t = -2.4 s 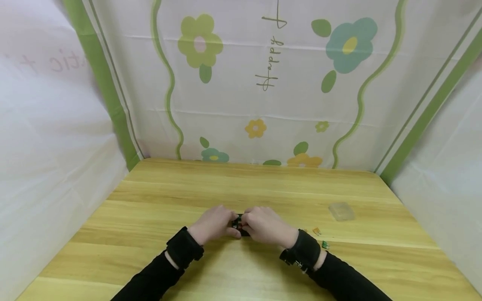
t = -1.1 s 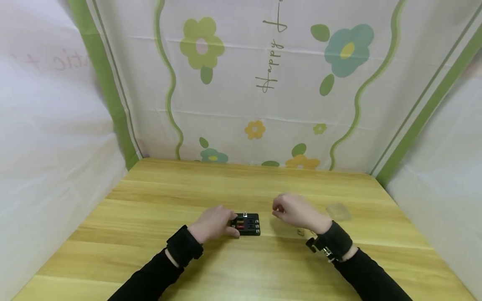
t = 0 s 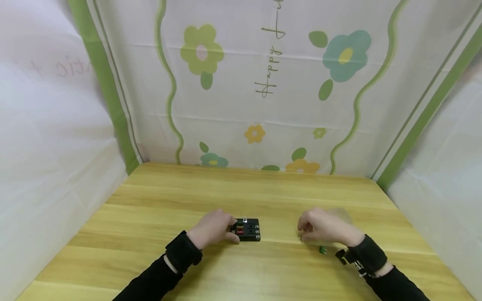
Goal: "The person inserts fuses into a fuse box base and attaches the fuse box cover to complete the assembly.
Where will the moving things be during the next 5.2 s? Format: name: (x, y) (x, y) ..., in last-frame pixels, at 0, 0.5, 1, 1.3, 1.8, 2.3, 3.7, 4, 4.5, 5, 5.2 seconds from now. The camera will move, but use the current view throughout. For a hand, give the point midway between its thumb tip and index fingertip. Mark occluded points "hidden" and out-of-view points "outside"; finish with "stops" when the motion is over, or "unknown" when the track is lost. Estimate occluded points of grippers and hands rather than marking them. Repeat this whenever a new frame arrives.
orange blade fuse: (300, 237) (299, 236) (298, 239) (298, 239) (298, 238) (297, 237) (296, 236) (294, 234) (295, 232) (292, 227) (291, 225)
right hand: (301, 237) (301, 240) (297, 242) (298, 243) (297, 241) (298, 241) (296, 240) (296, 238) (296, 235) (293, 230) (293, 229)

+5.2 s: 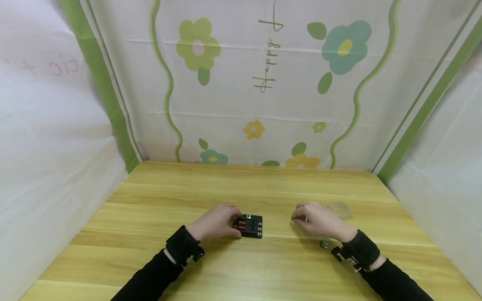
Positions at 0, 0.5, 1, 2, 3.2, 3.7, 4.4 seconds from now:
orange blade fuse: (291, 221) (289, 220) (287, 217) (275, 218) (259, 218) (254, 218) (252, 218)
right hand: (293, 224) (291, 223) (289, 221) (278, 222) (260, 222) (255, 222) (254, 223)

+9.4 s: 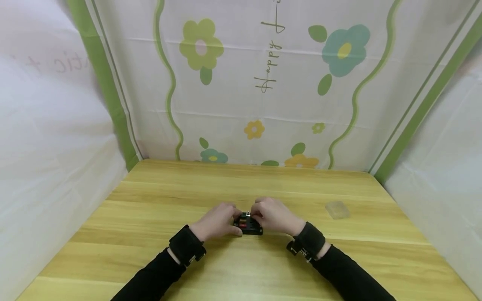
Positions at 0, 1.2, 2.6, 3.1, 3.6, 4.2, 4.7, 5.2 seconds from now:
right hand: (253, 219) (255, 219) (257, 219) (257, 220) (261, 220) (273, 215) (288, 213) (302, 216)

